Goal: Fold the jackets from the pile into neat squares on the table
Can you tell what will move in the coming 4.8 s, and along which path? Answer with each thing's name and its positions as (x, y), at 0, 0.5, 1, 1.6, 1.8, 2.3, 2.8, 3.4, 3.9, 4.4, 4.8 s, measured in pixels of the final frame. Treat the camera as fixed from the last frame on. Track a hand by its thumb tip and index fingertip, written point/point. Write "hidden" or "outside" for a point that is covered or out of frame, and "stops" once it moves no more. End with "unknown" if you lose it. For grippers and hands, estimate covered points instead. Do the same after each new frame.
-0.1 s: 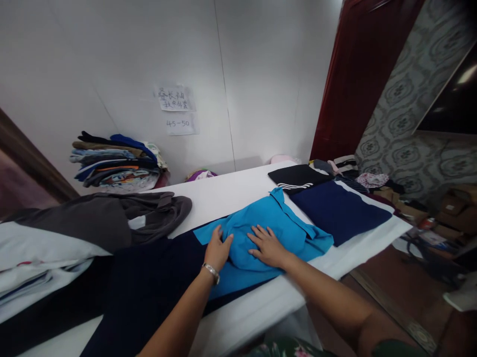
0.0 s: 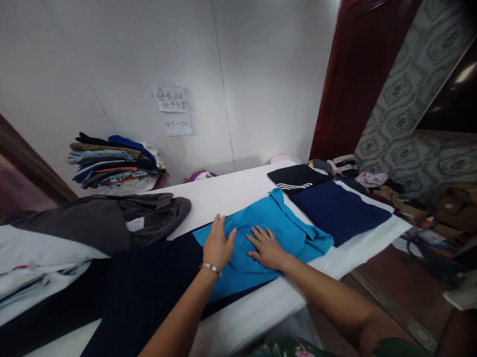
navy and turquoise hooded jacket: (227, 258) (226, 255) (228, 255) (225, 260) (224, 257) (226, 253) (227, 255) (220, 257) (220, 262) (216, 265) (217, 265)
left hand: (237, 229)/(228, 216) (247, 242)/(239, 230) (246, 241)/(240, 230) (244, 242)/(240, 231) (245, 241)/(240, 231) (244, 240)/(239, 230) (238, 233)/(225, 225) (223, 235)/(221, 235) (212, 248)/(211, 246) (210, 253)/(208, 255) (210, 256)/(210, 257)
right hand: (247, 255)/(245, 235) (278, 196)/(275, 190) (277, 196)/(273, 192) (271, 199)/(271, 190) (278, 192)/(278, 187) (326, 229)/(322, 222) (316, 240)/(313, 227) (316, 246)/(306, 234) (301, 237)/(295, 234) (253, 206)/(255, 199) (250, 212)/(253, 206)

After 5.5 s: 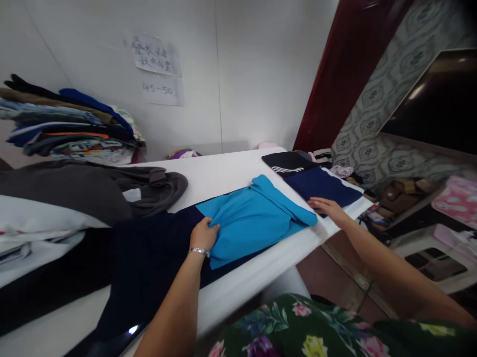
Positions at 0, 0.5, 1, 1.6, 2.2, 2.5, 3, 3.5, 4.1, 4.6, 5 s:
navy and turquoise hooded jacket: (220, 233) (220, 233) (220, 235) (219, 238) (219, 235) (219, 238) (220, 237) (219, 240) (220, 243) (221, 241) (226, 232)
left hand: (219, 224)/(217, 226) (218, 223)/(215, 223) (217, 223)/(213, 221) (210, 222)/(208, 220) (210, 224)/(207, 221) (244, 219)/(236, 206) unknown
right hand: (309, 198)/(304, 195) (311, 222)/(306, 214) (300, 214)/(295, 211) (304, 225)/(289, 209) (276, 215)/(272, 204) (276, 216)/(273, 204) (268, 184)/(264, 176) (253, 185)/(253, 185) (251, 185)/(252, 182) (253, 185)/(251, 180) (255, 194)/(252, 189)

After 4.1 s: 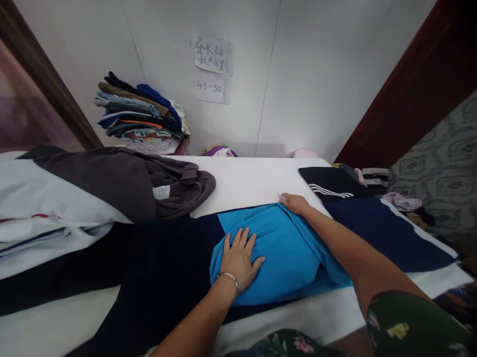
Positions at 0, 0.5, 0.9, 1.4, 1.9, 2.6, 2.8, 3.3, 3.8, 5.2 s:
navy and turquoise hooded jacket: (233, 263) (235, 262) (242, 251) (250, 255) (252, 259) (249, 255) (249, 255) (250, 256) (246, 259) (297, 258)
left hand: (264, 257)/(256, 235) (264, 257)/(256, 234) (268, 261)/(258, 236) (270, 263)/(260, 238) (249, 244)/(244, 234) (230, 232)/(225, 236) (226, 230)/(223, 229) (253, 252)/(246, 232) (219, 239)/(213, 227) (292, 199)/(283, 195)
right hand: (280, 201)/(281, 196) (283, 204)/(282, 195) (283, 214)/(280, 205) (287, 232)/(285, 218) (287, 230)/(285, 217) (286, 231)/(284, 218) (286, 231)/(284, 218) (287, 229)/(285, 214) (272, 241)/(271, 224) (297, 232)/(270, 222)

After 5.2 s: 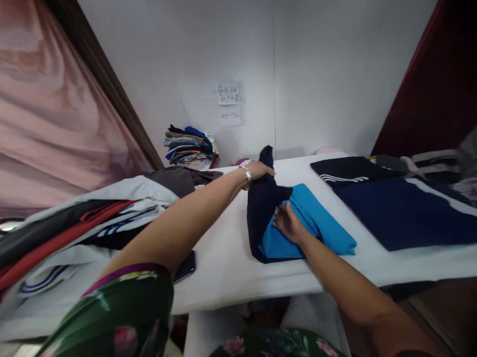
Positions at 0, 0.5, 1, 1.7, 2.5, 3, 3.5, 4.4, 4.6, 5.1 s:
navy and turquoise hooded jacket: (287, 220) (301, 217) (300, 221) (299, 223) (301, 225) (301, 228) (301, 228) (298, 218) stops
left hand: (276, 175)/(270, 173) (306, 169)/(311, 181) (302, 214)/(295, 201) (299, 210)/(292, 201) (277, 183)/(276, 187) (274, 190)/(274, 194) (274, 190)/(275, 194) unknown

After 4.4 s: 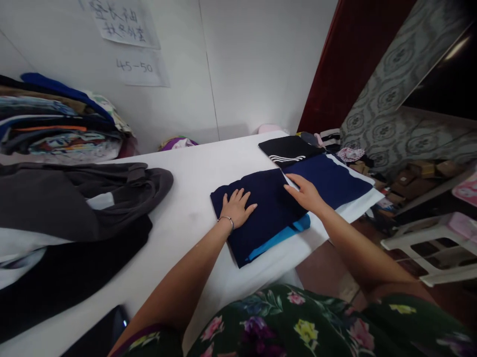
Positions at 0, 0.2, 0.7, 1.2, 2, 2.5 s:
navy and turquoise hooded jacket: (259, 211) (259, 211) (260, 211) (254, 206) (235, 209) (236, 210)
right hand: (286, 185)/(284, 175) (295, 202)/(297, 195) (298, 207)/(301, 200) (282, 183)/(284, 169) (275, 212)/(275, 202) (265, 227)/(266, 209)

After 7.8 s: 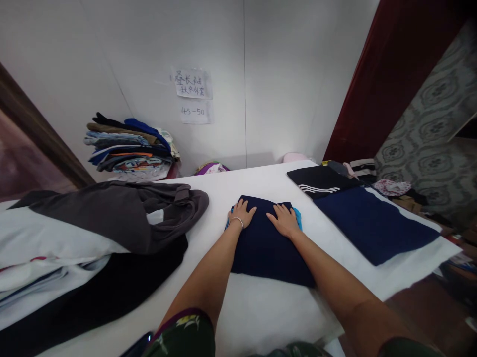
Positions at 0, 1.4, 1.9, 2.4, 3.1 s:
navy and turquoise hooded jacket: (268, 241) (263, 246) (263, 253) (260, 252) (257, 247)
left hand: (256, 207)/(247, 201) (227, 244)/(225, 243) (229, 246)/(212, 238) (231, 251)/(214, 240) (232, 251)/(215, 240)
right hand: (268, 213)/(273, 206) (288, 227)/(289, 236) (279, 222)/(278, 206) (259, 215)/(261, 211) (264, 215)/(266, 208)

